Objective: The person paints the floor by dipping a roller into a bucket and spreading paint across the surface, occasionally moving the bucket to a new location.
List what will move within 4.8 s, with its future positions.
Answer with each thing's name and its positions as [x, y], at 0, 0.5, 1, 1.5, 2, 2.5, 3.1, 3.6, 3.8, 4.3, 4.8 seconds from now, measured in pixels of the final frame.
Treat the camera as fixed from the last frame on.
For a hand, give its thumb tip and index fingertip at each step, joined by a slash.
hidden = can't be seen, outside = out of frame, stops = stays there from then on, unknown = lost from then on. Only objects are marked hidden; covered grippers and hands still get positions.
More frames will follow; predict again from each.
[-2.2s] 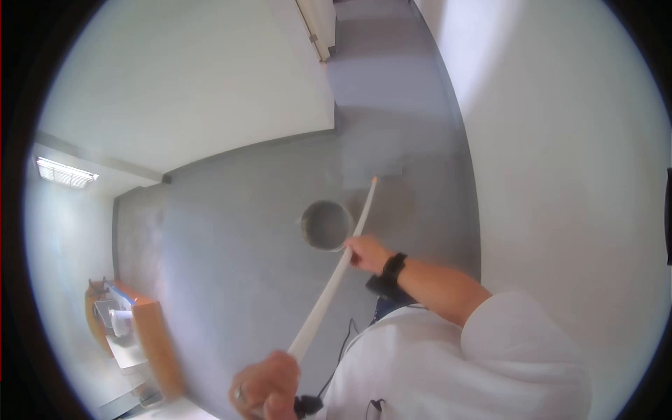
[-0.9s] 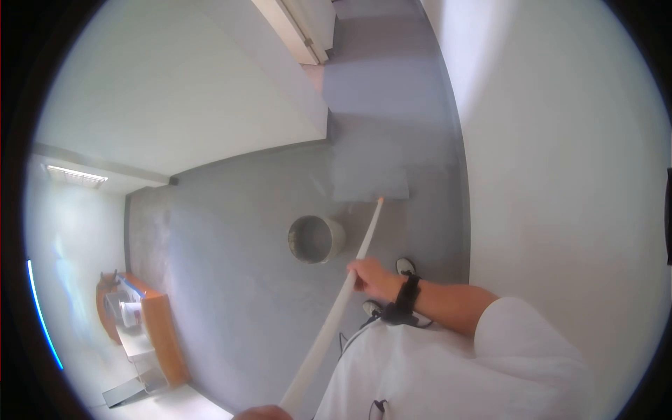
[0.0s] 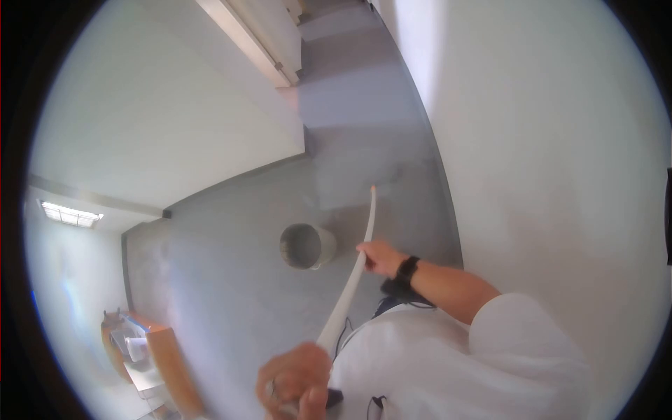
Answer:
paint roller on a long white pole: [357, 271] [357, 244] [380, 252] [391, 214] [407, 269] [413, 218] [425, 207] [434, 204] [444, 237] [441, 253] [484, 205]
left hand: [321, 362]/[310, 376] [320, 350]/[318, 354] [362, 400]/[339, 396] [423, 258]/[397, 276] outside [451, 268]/[441, 278] [504, 261]/[480, 270] [478, 254]/[468, 260] [525, 331]/[489, 340] [487, 342]/[477, 348] [526, 304]/[528, 286]
right hand: [358, 246]/[359, 249] [355, 222]/[356, 227] [370, 240]/[373, 244] [380, 199]/[382, 202] [388, 250]/[392, 253] [395, 202]/[398, 206] [402, 196]/[404, 200] [412, 195]/[414, 200] [415, 225]/[418, 228] [418, 220]/[419, 225] [463, 221]/[461, 225]

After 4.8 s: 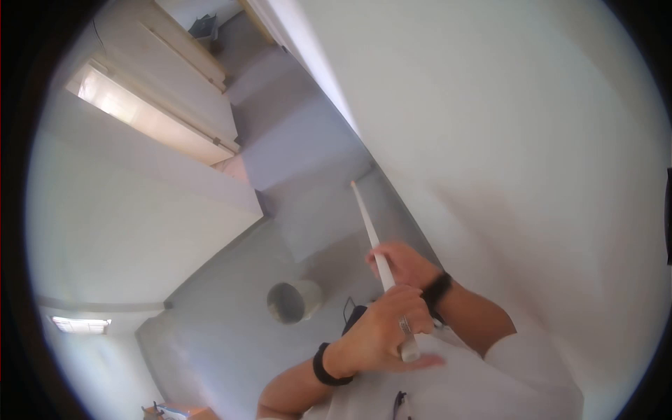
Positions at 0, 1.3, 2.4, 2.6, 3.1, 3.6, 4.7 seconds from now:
paint roller on a long white pole: [375, 241] [426, 326] [412, 305] [408, 303] [418, 315] [417, 321] [412, 346]
left hand: [437, 344]/[424, 331] [430, 307]/[423, 310] [412, 286]/[400, 279] [412, 283]/[399, 275] [424, 293]/[408, 284] [420, 319]/[414, 300] [443, 367]/[441, 349]
right hand: [378, 254]/[378, 259] [455, 403]/[449, 382] [446, 399]/[449, 378] [445, 405]/[450, 381] outside/[470, 399] [465, 396]/[471, 377] outside

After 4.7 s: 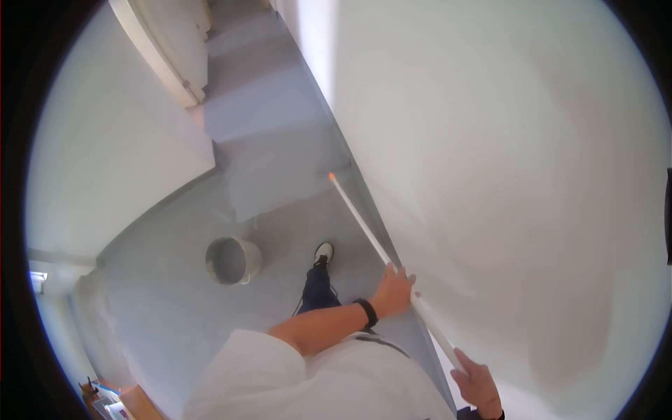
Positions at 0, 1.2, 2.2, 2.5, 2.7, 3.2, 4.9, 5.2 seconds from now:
paint roller on a long white pole: [388, 262] [386, 283] [394, 293] [383, 332] [342, 319] [265, 305] [250, 297] [266, 328]
left hand: [417, 296]/[412, 278] [412, 309]/[408, 292] [412, 314]/[413, 300] [399, 357]/[403, 346] [378, 372]/[378, 367] outside outside outside
right hand: [453, 373]/[457, 351] [446, 403]/[454, 379] [457, 391]/[462, 372] [422, 404]/[414, 386] [383, 330]/[363, 332] [282, 251]/[281, 258] [262, 270]/[264, 272] [266, 274]/[266, 274]

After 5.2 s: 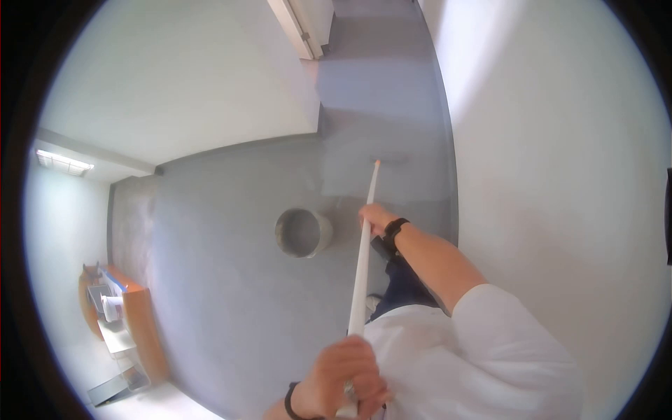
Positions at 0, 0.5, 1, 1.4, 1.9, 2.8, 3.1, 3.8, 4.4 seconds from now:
paint roller on a long white pole: [364, 244] [335, 294] [306, 355] [317, 275] [307, 281] [274, 294] [269, 261] [256, 302] [260, 315]
left hand: [391, 383]/[377, 385] outside outside [313, 417]/[301, 418] [297, 394]/[289, 398] [249, 419]/[240, 419] [239, 343]/[232, 344] outside/[202, 419] [233, 414]/[227, 413]
right hand: [359, 212]/[359, 213] [340, 244]/[339, 247] [315, 298]/[316, 301] [321, 237]/[320, 239] [316, 240]/[315, 245] [288, 259]/[289, 262] [288, 222]/[289, 226] [280, 270]/[282, 274] [281, 267]/[282, 267]

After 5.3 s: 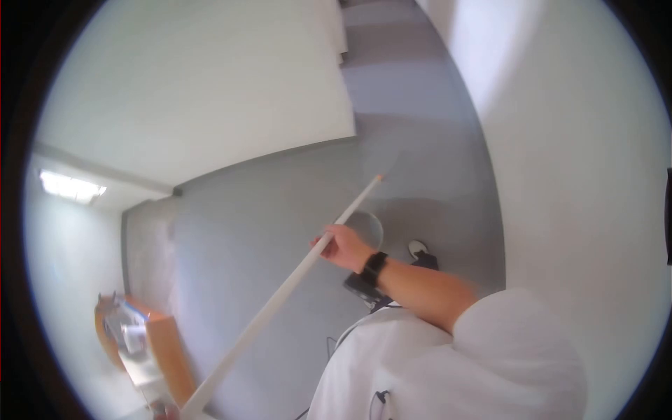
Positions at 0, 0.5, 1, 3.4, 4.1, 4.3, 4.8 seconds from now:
paint roller on a long white pole: [304, 267] [279, 271] [240, 276] [281, 134] [215, 129] [256, 5] [173, 94]

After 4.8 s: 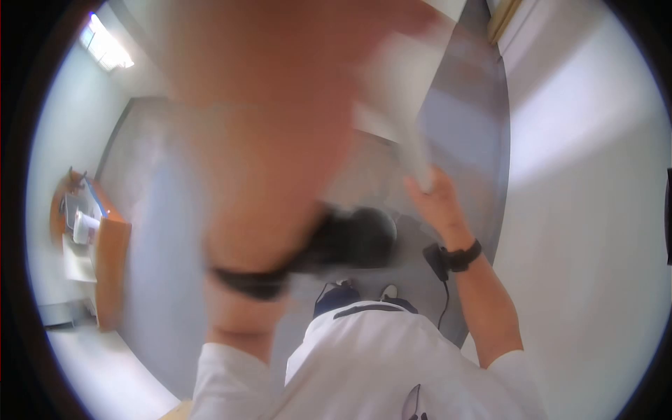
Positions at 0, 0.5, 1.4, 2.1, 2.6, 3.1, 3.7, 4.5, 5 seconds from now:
paint roller on a long white pole: [415, 152] [244, 94] hidden hidden [242, 146] [206, 107] [293, 58] [299, 112] hidden
bucket of gray paint: [368, 236] [368, 236] [368, 236] [368, 236] [372, 233] [364, 251] [380, 237] [374, 244] hidden
right hand: [406, 189]/[414, 167] [437, 245]/[437, 248] unknown

